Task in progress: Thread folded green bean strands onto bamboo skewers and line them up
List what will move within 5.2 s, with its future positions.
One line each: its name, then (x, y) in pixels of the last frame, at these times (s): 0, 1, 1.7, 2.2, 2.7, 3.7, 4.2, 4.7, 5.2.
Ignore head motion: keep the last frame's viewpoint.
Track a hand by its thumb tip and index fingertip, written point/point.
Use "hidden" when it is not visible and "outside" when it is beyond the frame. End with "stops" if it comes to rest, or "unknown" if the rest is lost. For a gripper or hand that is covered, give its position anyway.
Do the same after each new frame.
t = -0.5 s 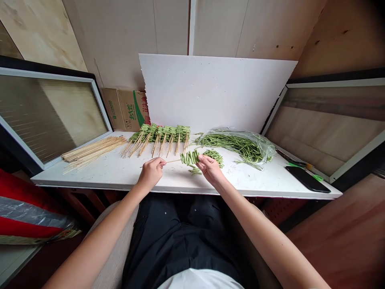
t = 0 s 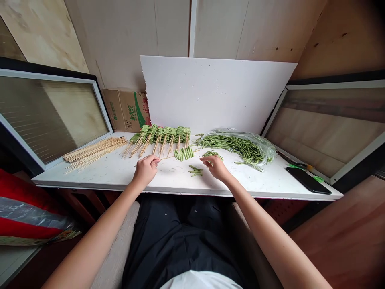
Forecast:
right hand: (201, 161)/(199, 161) (198, 157)/(200, 155) (207, 158)/(207, 156) (208, 157)/(205, 157) (208, 156)/(204, 157) (206, 157)/(202, 157) (205, 156)/(202, 156) stops

